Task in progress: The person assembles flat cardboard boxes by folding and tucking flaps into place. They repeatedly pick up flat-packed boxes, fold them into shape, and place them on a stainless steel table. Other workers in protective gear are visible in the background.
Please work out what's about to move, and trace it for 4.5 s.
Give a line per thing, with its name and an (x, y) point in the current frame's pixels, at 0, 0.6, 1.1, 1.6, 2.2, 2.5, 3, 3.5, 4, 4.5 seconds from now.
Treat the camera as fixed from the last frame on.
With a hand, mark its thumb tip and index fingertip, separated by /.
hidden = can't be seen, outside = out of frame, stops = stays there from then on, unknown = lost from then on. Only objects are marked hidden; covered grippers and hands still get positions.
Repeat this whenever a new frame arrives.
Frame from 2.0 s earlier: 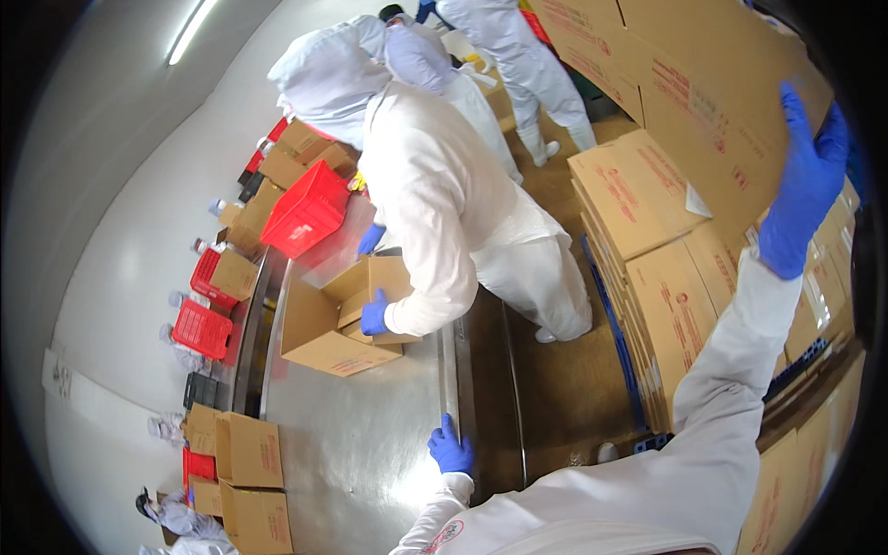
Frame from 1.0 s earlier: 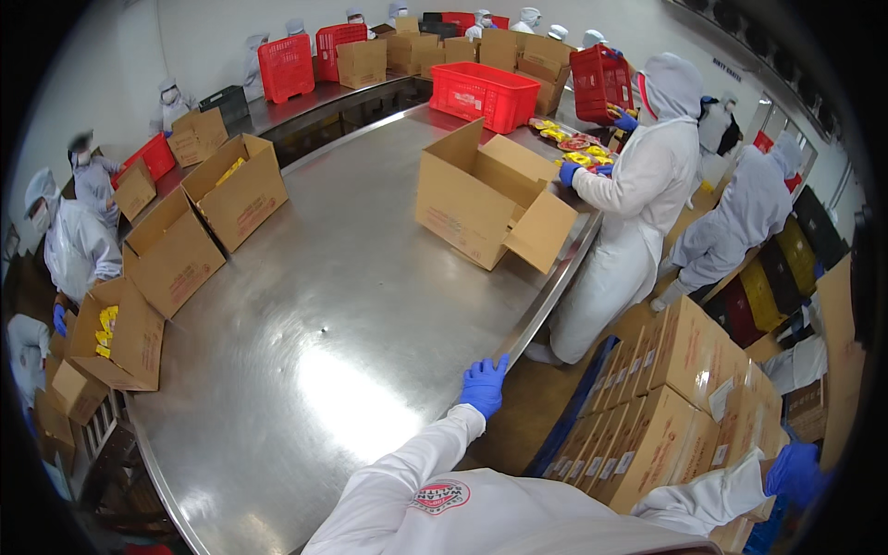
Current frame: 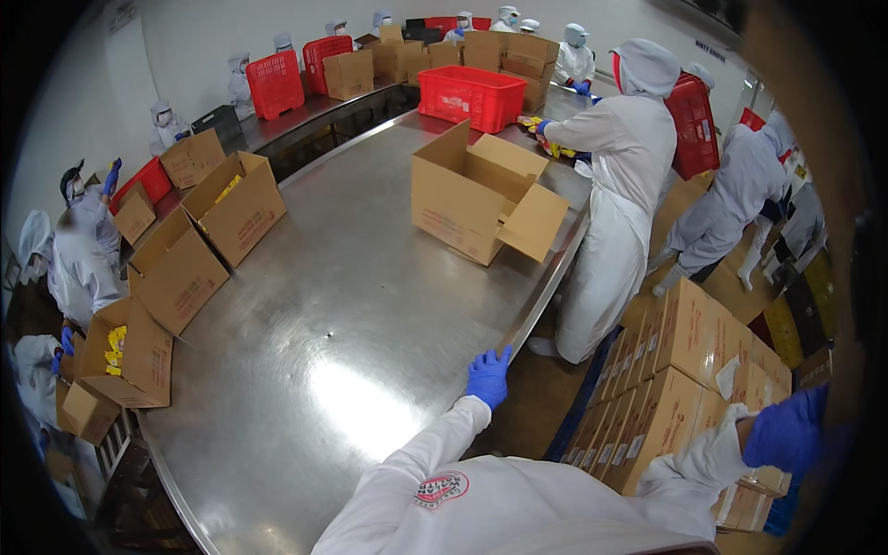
brown cardboard box with red print: (837, 180) (466, 286) (307, 346) (344, 310) (277, 345) (313, 337) (331, 320) (362, 315) (358, 328) (354, 338)
left hand: (498, 377)/(506, 346) (415, 349)/(388, 323) (220, 399)/(194, 346) (349, 281)/(365, 255) (263, 345)/(257, 319) (188, 340)/(170, 297) (224, 336)/(225, 292) (308, 294)/(303, 297) (288, 278)/(266, 276) (326, 300)/(307, 268)

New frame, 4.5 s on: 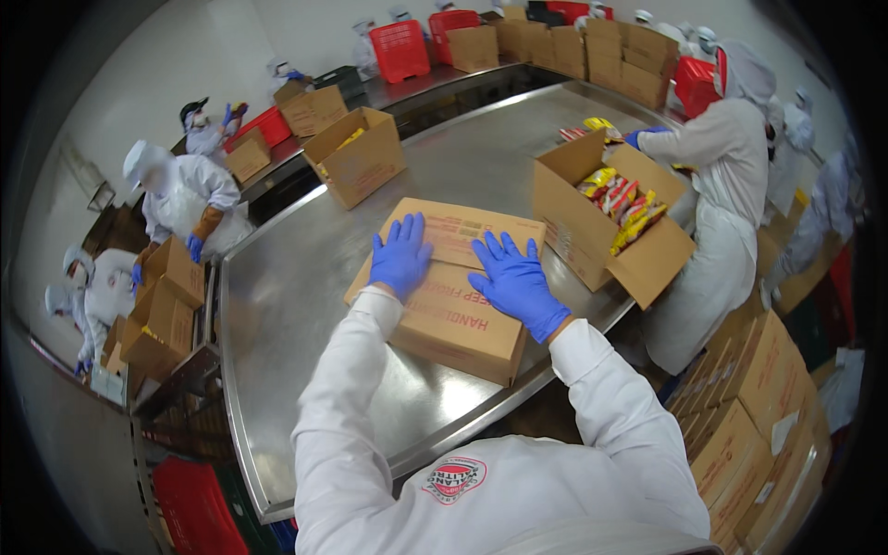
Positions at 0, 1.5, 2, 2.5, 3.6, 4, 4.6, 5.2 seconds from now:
brown cardboard box with red print: (451, 289) (451, 302) (429, 300) (434, 297) (428, 308) (430, 308) (430, 306) (436, 299)
left hand: (432, 249)/(420, 217) (384, 357)/(383, 340) (433, 334)/(433, 316) (437, 320)/(438, 297) (439, 328)/(439, 303) (438, 329)/(437, 304) (441, 322)/(438, 298) (431, 325)/(433, 302)
right hand: (474, 277)/(480, 243) (507, 296)/(518, 295) (450, 323)/(468, 321) (470, 319)/(474, 314) (474, 324)/(476, 317) (472, 324)/(473, 321) (474, 325)/(477, 319) (465, 326)/(470, 323)

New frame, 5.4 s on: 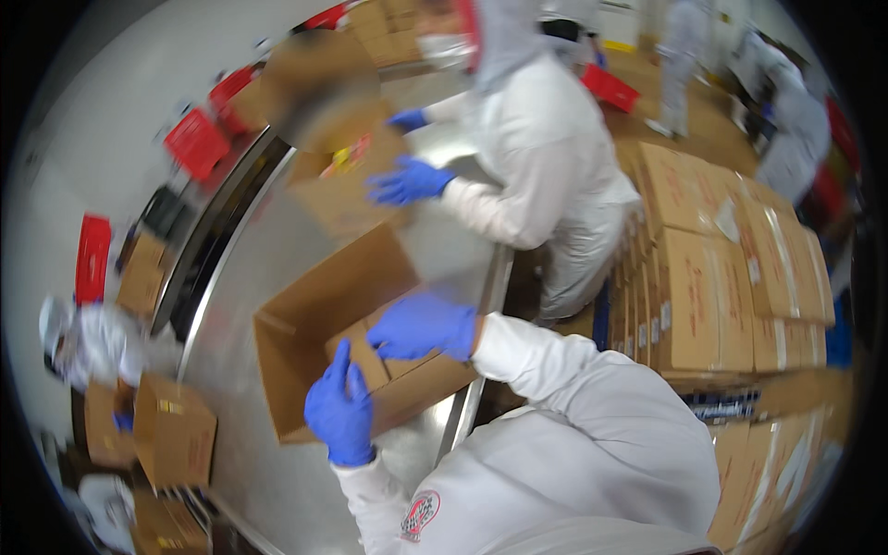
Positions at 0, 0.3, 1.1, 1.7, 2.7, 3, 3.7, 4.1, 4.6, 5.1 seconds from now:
brown cardboard box with red print: (354, 333) (370, 331) (363, 340) (363, 341) (348, 341) (345, 347) (345, 348) (346, 339) (345, 341) (345, 351)
left hand: (357, 368)/(346, 346) (362, 357)/(349, 315) (384, 347)/(387, 330) (409, 358)/(400, 327) (408, 358)/(402, 339) (426, 365)/(409, 337) (427, 356)/(403, 325) (412, 334)/(391, 312) (400, 319)/(382, 311) (409, 337)/(397, 317)
right hand: (383, 350)/(386, 349) (388, 359)/(391, 357) (400, 385)/(399, 374) (396, 385)/(404, 374) (407, 390)/(403, 389) (415, 398)/(407, 394) (415, 391)/(403, 390) (411, 373)/(396, 372) (398, 373)/(390, 359) (411, 373)/(404, 358)

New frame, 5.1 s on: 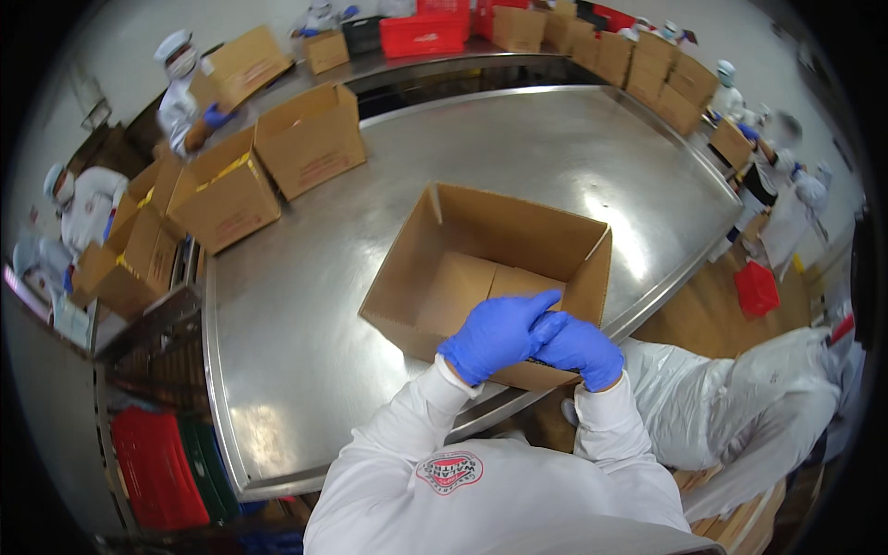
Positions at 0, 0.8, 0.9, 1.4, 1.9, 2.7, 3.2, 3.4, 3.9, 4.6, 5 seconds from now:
brown cardboard box with red print: (488, 280) (489, 296) (489, 296) (488, 297) (501, 284) (498, 243) (485, 260) (482, 281) (508, 288) (420, 256) (422, 256)
left hand: (558, 322)/(556, 298) (559, 363)/(554, 322) (559, 362)/(552, 321) (558, 336)/(554, 263) (554, 331)/(561, 286) (559, 308)/(566, 286) (551, 323)/(556, 310) (559, 303)/(551, 298) (488, 276)/(483, 259) (347, 326)/(339, 295) (463, 320)/(441, 297)
right hand: (518, 345)/(517, 329) (517, 373)/(511, 357) (517, 374)/(509, 357) (610, 252)/(596, 231) unknown

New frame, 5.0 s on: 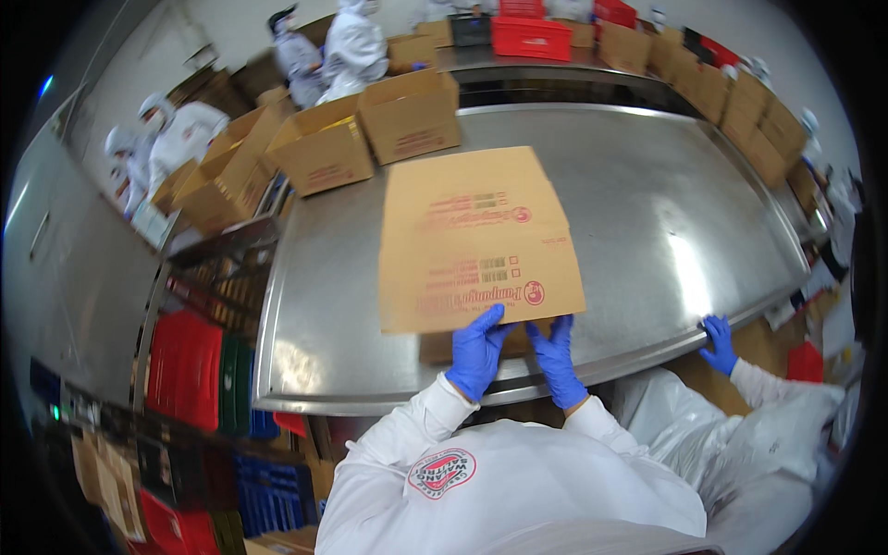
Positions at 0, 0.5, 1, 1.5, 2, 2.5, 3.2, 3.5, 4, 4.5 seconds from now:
brown cardboard box with red print: (476, 243) (512, 245) (448, 247) (525, 280) (534, 276) (527, 243) (517, 239) (574, 267) (580, 271) (570, 274)
left hand: (490, 307)/(480, 282) (520, 327)/(517, 302) (428, 280)/(431, 268) (439, 342)/(471, 315) (413, 328)/(406, 298) (381, 309)/(362, 293) (417, 331)/(406, 311) (433, 334)/(414, 297) (443, 318)/(424, 277) (497, 300)/(441, 223)
right hand: (530, 318)/(557, 293) (547, 289)/(539, 275) (536, 352)/(542, 301) (585, 337)/(580, 327) (611, 349)/(607, 325) (628, 332)/(626, 311) (649, 298)/(687, 289) (710, 266)/(730, 255) (710, 273)/(711, 262) (669, 263)/(649, 245)

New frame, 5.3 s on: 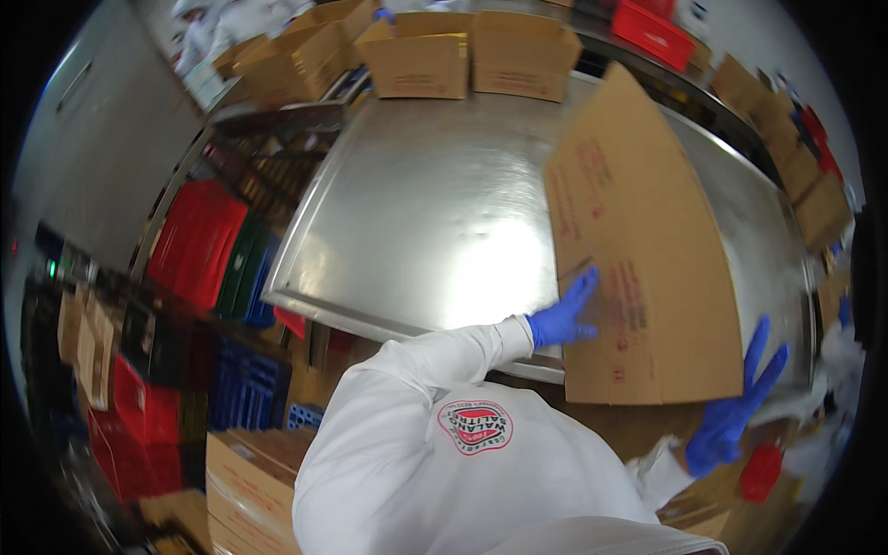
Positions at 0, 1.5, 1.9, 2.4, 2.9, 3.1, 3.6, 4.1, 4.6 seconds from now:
brown cardboard box with red print: (638, 257) (177, 235) (170, 234) (297, 266) (339, 271) (332, 259) hidden hidden hidden
left hand: (598, 335)/(596, 273) (104, 273)/(99, 266) (133, 265)/(125, 263) (288, 323)/(284, 318) (344, 339)/(343, 333) (331, 340)/(332, 335) (332, 336)/(329, 330) (253, 244)/(254, 238) (395, 259)/(403, 249)
right hand: (721, 341)/(739, 309) (359, 232)/(369, 204) (370, 270)/(374, 230) (374, 269)/(372, 227) (368, 272)/(371, 231) (358, 266)/(363, 227) (458, 271)/(455, 262) (544, 331)/(543, 326) (547, 328)/(545, 319)

